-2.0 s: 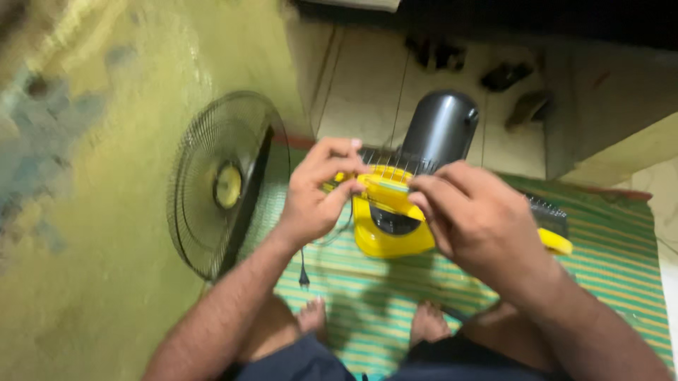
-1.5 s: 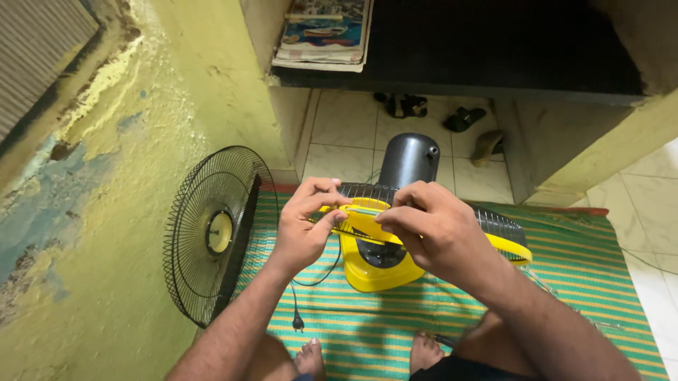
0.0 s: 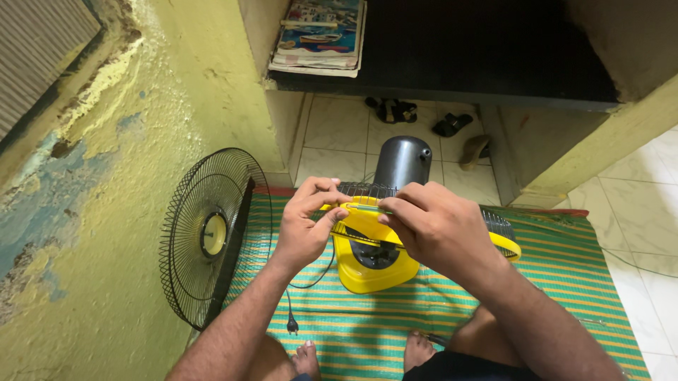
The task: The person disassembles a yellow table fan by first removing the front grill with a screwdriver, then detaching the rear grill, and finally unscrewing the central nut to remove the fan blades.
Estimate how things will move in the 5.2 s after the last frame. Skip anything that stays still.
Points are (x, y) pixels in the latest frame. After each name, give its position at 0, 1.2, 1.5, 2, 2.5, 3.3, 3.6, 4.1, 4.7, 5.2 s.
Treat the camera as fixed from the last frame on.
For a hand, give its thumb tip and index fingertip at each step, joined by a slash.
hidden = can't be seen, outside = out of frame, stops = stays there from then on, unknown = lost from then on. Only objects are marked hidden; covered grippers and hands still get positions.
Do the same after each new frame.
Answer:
right hand: (383, 220)/(383, 207) (397, 215)/(381, 206) (393, 216)/(380, 196) (383, 213)/(390, 197) (391, 213)/(381, 199) (385, 219)/(379, 194) (387, 207)/(380, 181) (384, 216)/(380, 191) (383, 220)/(378, 203) (383, 214)/(382, 205)

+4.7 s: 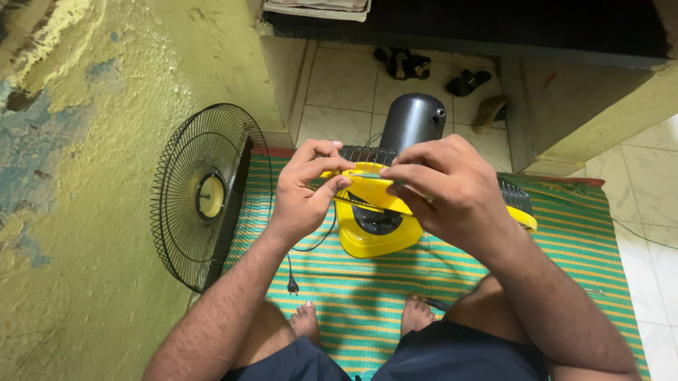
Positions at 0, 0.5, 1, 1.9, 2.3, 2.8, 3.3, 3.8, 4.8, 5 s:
green-handled screwdriver: (379, 177) (384, 179) (385, 176) (377, 179) (381, 178) (390, 177) (384, 180) (397, 170) (431, 157) (427, 162)
right hand: (391, 190)/(386, 172) (390, 184)/(391, 174) (389, 188)/(388, 157) (386, 191)/(386, 174) (388, 183)/(389, 155) (388, 187)/(387, 161) (408, 202)/(376, 186) (410, 185)/(409, 175) (443, 176)/(438, 146) (439, 179)/(428, 146)

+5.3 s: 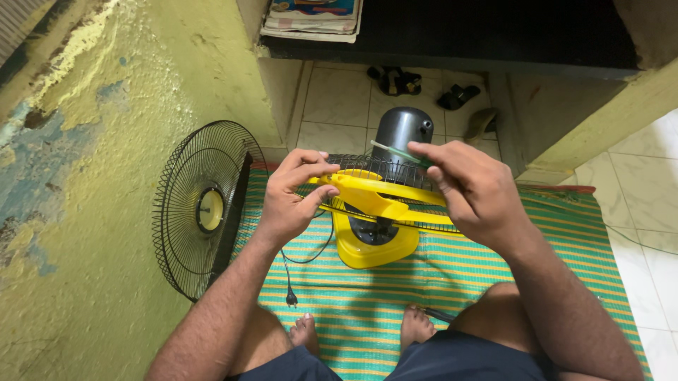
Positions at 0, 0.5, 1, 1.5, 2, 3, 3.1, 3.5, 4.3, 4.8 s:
green-handled screwdriver: (413, 158) (417, 184) (421, 170) (417, 187) (418, 188) (423, 193) (423, 193) (424, 193) (426, 202) (430, 203)
left hand: (335, 192)/(335, 167) (333, 192)/(335, 163) (323, 187)/(330, 156) (306, 187)/(296, 163) (289, 182)/(289, 168) (286, 183)/(286, 170) (286, 184)/(286, 169) (281, 181)/(280, 169) stops
right hand: (431, 171)/(413, 145) (415, 194)/(418, 179) (419, 184)/(424, 170) (413, 215)/(419, 182) (416, 205)/(423, 182) (426, 207)/(426, 184) (426, 206)/(426, 183) (422, 207)/(428, 185) (422, 210)/(436, 189) (425, 213)/(439, 186)

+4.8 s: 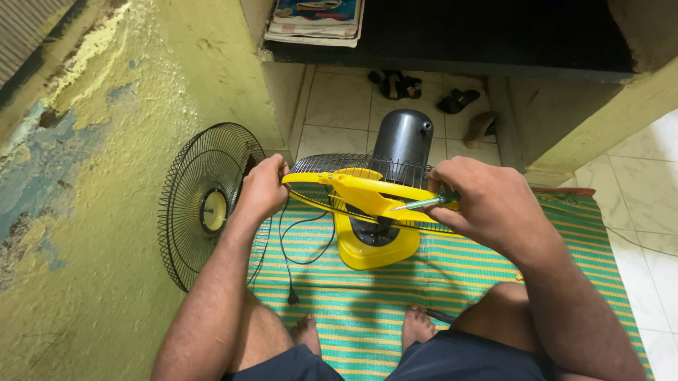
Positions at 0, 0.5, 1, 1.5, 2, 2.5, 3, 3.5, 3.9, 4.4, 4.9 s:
green-handled screwdriver: (431, 202) (432, 205) (429, 215) (428, 210) (419, 211) (393, 225) (385, 229) (390, 219) (395, 213) (380, 222) (377, 218)
yellow plastic grill ring: (373, 185) (374, 186) (373, 188) (373, 182) (367, 179) (346, 198) (345, 204) (305, 209) (288, 202) (296, 209) (249, 189)
left hand: (287, 182)/(282, 174) (283, 179)/(281, 175) (282, 179)/(277, 176) (274, 181)/(274, 173) (286, 197)/(291, 176) (310, 215)/(309, 179) (316, 213)/(315, 192) (286, 218)/(283, 198) (267, 213)/(263, 195) (278, 221)/(276, 204) (225, 212)/(219, 201)
right hand: (426, 211)/(440, 186) (430, 211)/(442, 187) (427, 220)/(438, 195) (426, 217)/(429, 186) (416, 207)/(419, 189) (392, 218)/(395, 202) (387, 222)/(387, 202) (380, 217)/(381, 194) (389, 211)/(379, 185) (377, 222)/(362, 201) (377, 222)/(358, 201)

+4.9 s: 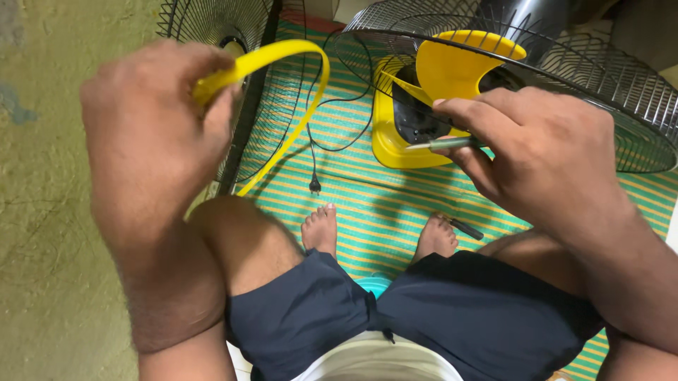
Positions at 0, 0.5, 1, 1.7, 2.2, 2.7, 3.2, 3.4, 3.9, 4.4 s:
green-handled screwdriver: (462, 142) (487, 150) (492, 153) (480, 164) (587, 144) outside (590, 100) (600, 94) (604, 95) (440, 207)
yellow plastic grill ring: (270, 55) (320, 103) (313, 94) (306, 85) (232, 59) stops
left hand: (231, 88)/(222, 66) (181, 11)/(165, 9) unknown
right hand: (457, 147)/(443, 109) (483, 153)/(467, 115) (487, 159)/(473, 118) (474, 174)/(467, 132) (564, 130)/(571, 89) (632, 99)/(650, 75) (575, 112)/(579, 95) (590, 113)/(594, 97) (567, 116)/(580, 98) (463, 197)/(456, 173)

